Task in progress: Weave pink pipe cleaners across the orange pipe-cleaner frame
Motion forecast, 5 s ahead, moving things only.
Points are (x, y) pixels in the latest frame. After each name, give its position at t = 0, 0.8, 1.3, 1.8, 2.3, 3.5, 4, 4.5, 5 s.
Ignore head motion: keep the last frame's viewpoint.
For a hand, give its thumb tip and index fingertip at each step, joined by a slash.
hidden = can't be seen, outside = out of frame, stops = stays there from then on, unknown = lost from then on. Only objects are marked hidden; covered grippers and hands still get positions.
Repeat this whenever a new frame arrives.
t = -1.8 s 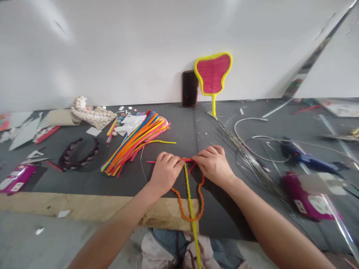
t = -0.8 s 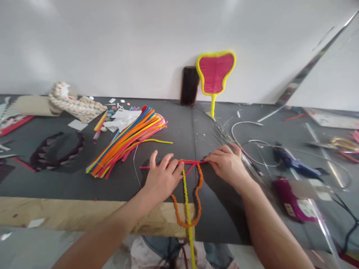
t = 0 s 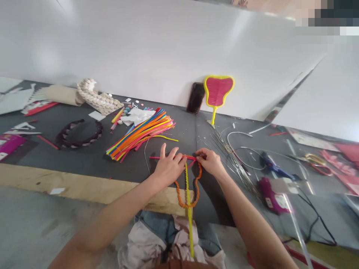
orange pipe-cleaner frame with yellow stem: (187, 188) (188, 187) (187, 188) (179, 182) (180, 179) (178, 179) stops
pink pipe cleaner: (187, 157) (182, 157) (182, 158) (174, 152) (174, 152) (175, 151) (174, 151) (173, 150) (171, 151)
pink pipe cleaner: hidden hidden hidden hidden hidden (208, 138) (210, 156) (186, 151) (182, 152)
left hand: (184, 166)/(186, 159) (150, 160)/(156, 149) (193, 250)/(197, 217) (189, 240)/(191, 202) (148, 133)/(147, 134) (169, 151)/(170, 153) (172, 157)/(174, 157) (173, 157)/(175, 155) (167, 155)/(171, 155)
right hand: (198, 157)/(195, 155) (211, 156)/(201, 154) (213, 160)/(202, 155) (213, 195)/(206, 185) (196, 170)/(188, 169) (208, 141)/(203, 138) (191, 156)/(190, 159) (180, 153)/(179, 156) (173, 161)/(174, 152)

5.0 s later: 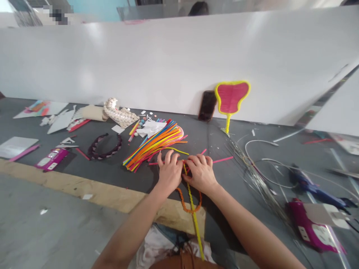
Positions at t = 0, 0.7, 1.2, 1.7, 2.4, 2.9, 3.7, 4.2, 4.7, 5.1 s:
pink pipe cleaner: (183, 161) (178, 161) (180, 162) (184, 161) (184, 161) (184, 161) (187, 160) (192, 159) stops
pink pipe cleaner: (194, 164) (190, 165) (193, 166) (195, 167) (189, 165) (191, 165) (192, 165) (197, 166) (200, 167) (199, 169)
left hand: (178, 166)/(182, 166) (169, 171)/(170, 172) (172, 180)/(175, 177) (177, 182)/(178, 176) (188, 184)/(187, 176) (193, 188)/(191, 176) (187, 172)/(189, 168) (190, 160)/(190, 163) (192, 161)/(194, 164) (191, 162)/(191, 167)
right hand: (184, 172)/(185, 163) (181, 168)/(180, 167) (182, 168)/(183, 170) (187, 169)/(186, 171) (202, 160)/(199, 162) (201, 167)/(199, 168) (201, 161)/(198, 163) (208, 155)/(204, 155) (198, 171)/(194, 170) (205, 161)/(204, 164)

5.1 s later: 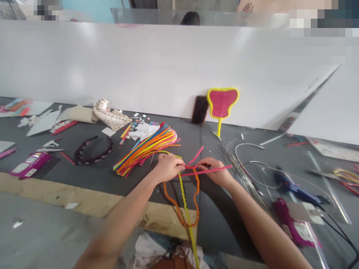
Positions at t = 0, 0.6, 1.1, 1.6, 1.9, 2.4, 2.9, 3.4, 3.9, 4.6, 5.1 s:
pink pipe cleaner: (186, 165) (188, 167) (190, 168) (188, 168) (182, 170) (180, 171) stops
pink pipe cleaner: (192, 173) (192, 174) (192, 174) (186, 176) (184, 176) (184, 173) (181, 172) (178, 173) stops
left hand: (184, 166)/(184, 171) (185, 168)/(187, 172) (186, 168)/(188, 172) (185, 169)/(185, 171) (182, 164)/(181, 164) (176, 178)/(179, 178) (168, 175)/(171, 178) (166, 173)/(170, 177) (155, 171)/(158, 172) (163, 176)/(167, 175) (163, 170)/(164, 171)
right hand: (198, 165)/(197, 168) (196, 167)/(197, 173) (198, 165)/(197, 168) (226, 153)/(223, 148) (189, 177)/(189, 178) (188, 172)/(191, 175) (187, 172)/(188, 175) (184, 183)/(178, 182) stops

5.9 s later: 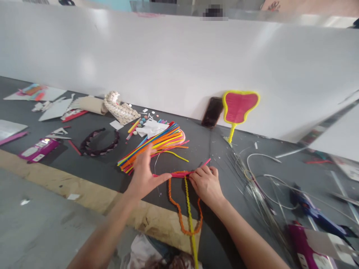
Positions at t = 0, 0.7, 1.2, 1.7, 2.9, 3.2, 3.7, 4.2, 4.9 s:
pink pipe cleaner: (182, 173) (187, 172) (185, 170) (184, 168) (179, 169) (177, 167) (179, 169) (181, 169) (185, 170)
pink pipe cleaner: (180, 176) (187, 175) (185, 172) (185, 171) (179, 173) (178, 174) (179, 173) (179, 176) (190, 169)
left hand: (169, 172)/(156, 148) (182, 174)/(183, 177) (180, 172)/(180, 176) (180, 171)/(179, 172) (173, 164)/(171, 166) (156, 178)/(167, 175) (171, 175)/(176, 172) (180, 174)/(183, 174) (183, 170)/(184, 172)
right hand: (190, 175)/(191, 178) (190, 173)/(192, 177) (193, 172)/(191, 175) (189, 171)/(187, 172) (189, 171)/(187, 173) (189, 171)/(187, 173) (189, 171)/(187, 173) (189, 171)/(187, 174) (192, 169)/(187, 164)

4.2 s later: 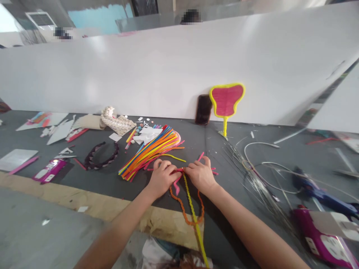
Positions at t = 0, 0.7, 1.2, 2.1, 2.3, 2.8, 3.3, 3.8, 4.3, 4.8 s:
pink pipe cleaner: (178, 177) (188, 169) (189, 166) (189, 171) (189, 170) (184, 174) (185, 170) (184, 171) (184, 165) (185, 164)
right hand: (188, 170)/(187, 173) (190, 168)/(185, 164) (193, 167)/(190, 169) (193, 169)/(188, 171) (192, 172)/(187, 173) (187, 175)/(187, 174) (187, 169)/(187, 171) (185, 171)/(181, 173) (185, 169)/(183, 170) (185, 166)/(182, 168)

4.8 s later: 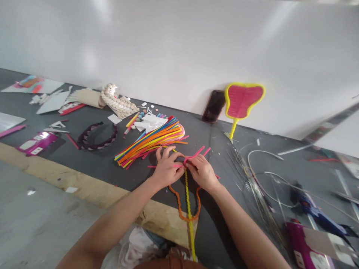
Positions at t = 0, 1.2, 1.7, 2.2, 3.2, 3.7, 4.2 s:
pink pipe cleaner: (187, 160) (185, 166) (193, 166) (190, 165) (184, 165) (185, 166) (188, 165)
left hand: (182, 166)/(183, 170) (172, 156)/(172, 157) (192, 186)/(201, 179) (187, 184)/(184, 167) (187, 184)/(184, 167) (185, 180)/(183, 167) (176, 165)/(180, 165)
right hand: (187, 163)/(183, 164) (197, 167)/(195, 171) (195, 167)/(193, 171) (200, 162)/(197, 166) (188, 176)/(183, 166) (188, 180)/(185, 166) (211, 166)/(202, 160)

